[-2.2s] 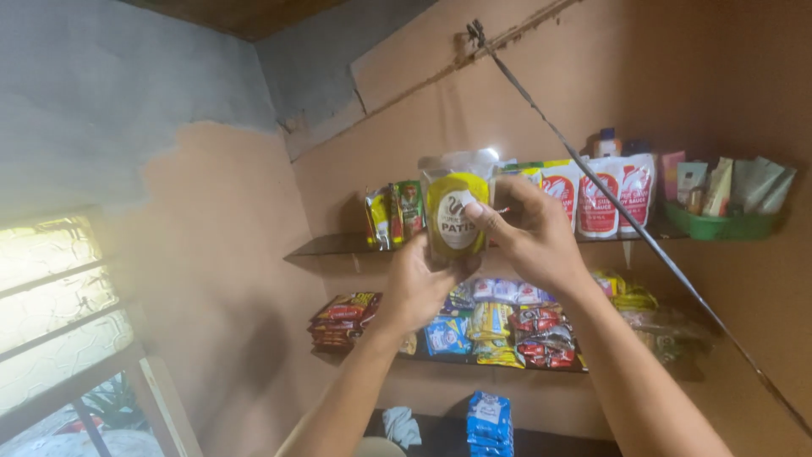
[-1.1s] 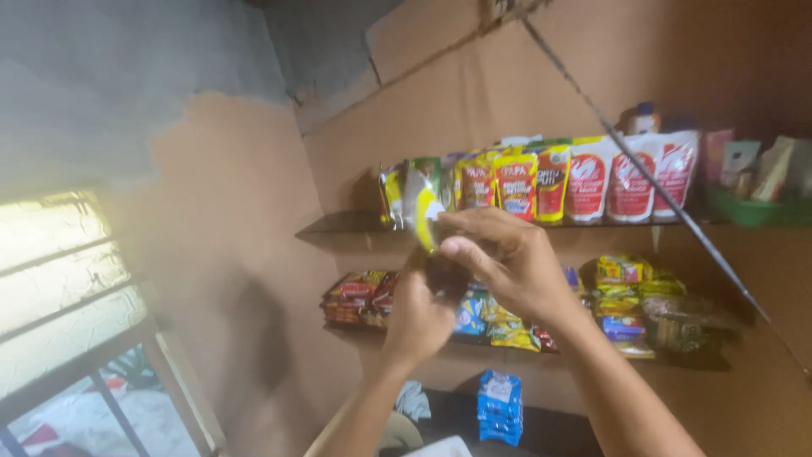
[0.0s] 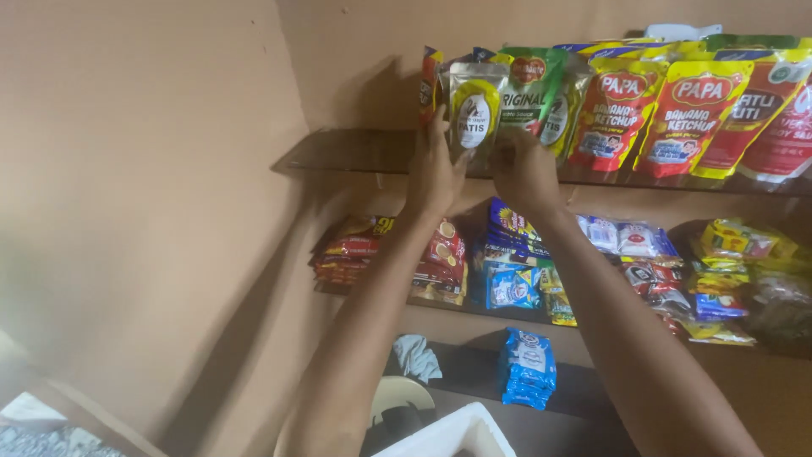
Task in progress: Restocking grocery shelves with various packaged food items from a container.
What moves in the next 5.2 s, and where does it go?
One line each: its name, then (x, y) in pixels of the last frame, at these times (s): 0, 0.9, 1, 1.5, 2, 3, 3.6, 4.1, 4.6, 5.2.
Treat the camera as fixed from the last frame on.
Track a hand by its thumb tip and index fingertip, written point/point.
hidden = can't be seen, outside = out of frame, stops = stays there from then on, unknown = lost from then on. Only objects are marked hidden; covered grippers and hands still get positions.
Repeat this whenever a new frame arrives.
yellow patis fish sauce pouch: (473, 114) (472, 120) (449, 108) stops
yellow patis fish sauce pouch: hidden hidden hidden hidden outside (405, 444) (691, 314) outside outside outside
left hand: (472, 152)/(441, 103) (472, 157)/(448, 127) (463, 164)/(442, 136) outside outside (402, 449)/(397, 437) outside/(679, 253) outside outside outside
right hand: (496, 149)/(495, 140) (493, 166)/(503, 158) (498, 173)/(504, 164) outside outside outside/(428, 454) (645, 396)/(667, 335) outside outside outside

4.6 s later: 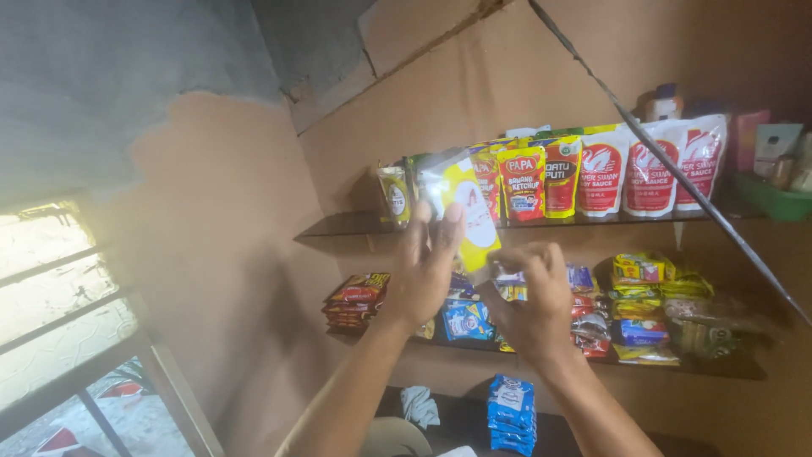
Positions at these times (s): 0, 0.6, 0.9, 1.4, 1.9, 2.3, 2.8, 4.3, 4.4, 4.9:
yellow patis fish sauce pouch: (463, 216) (467, 232) (416, 284) (381, 248) (374, 202) (370, 199) (371, 204) hidden hidden hidden
left hand: (453, 211)/(460, 204) (462, 258)/(462, 224) (420, 305)/(429, 287) (386, 279)/(360, 243) (380, 224)/(363, 201) (384, 221)/(362, 201) (385, 229)/(359, 209) outside outside outside
right hand: (480, 275)/(501, 252) (486, 302)/(481, 272) (451, 323)/(444, 299) (390, 256)/(395, 250) (389, 216)/(389, 207) (383, 225)/(386, 218) (395, 225)/(398, 220) outside outside outside

